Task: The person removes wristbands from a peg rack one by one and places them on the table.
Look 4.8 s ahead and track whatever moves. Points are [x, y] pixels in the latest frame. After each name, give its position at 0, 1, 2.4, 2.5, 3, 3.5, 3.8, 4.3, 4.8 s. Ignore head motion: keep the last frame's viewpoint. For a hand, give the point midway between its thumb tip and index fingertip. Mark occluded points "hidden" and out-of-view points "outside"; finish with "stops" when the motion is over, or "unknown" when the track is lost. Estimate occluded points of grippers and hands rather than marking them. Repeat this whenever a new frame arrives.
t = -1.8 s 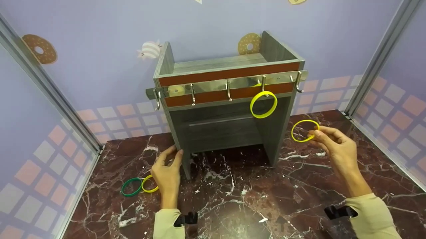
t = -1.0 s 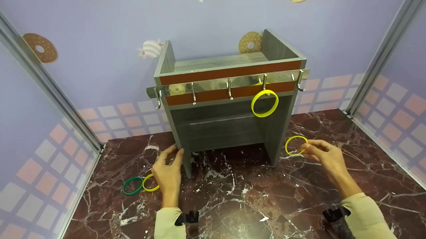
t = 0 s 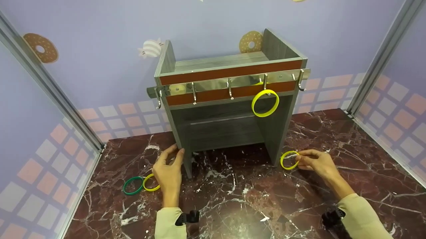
right hand: [295, 152] [297, 158] [286, 126] [284, 125] [276, 121] [269, 114] [265, 112] [265, 111] [267, 107]

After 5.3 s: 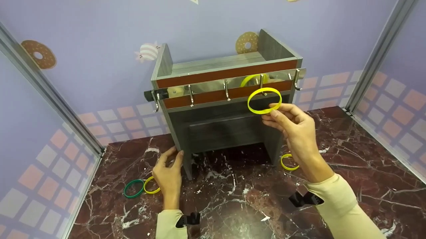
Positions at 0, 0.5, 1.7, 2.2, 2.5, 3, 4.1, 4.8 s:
yellow silicone wristband: [264, 101] [271, 104] [291, 119] [299, 122] [303, 123] [302, 131] [306, 148] [309, 154]
right hand: [268, 108] [274, 111] [294, 123] [303, 125] [307, 125] [308, 129] [312, 144] [314, 149]

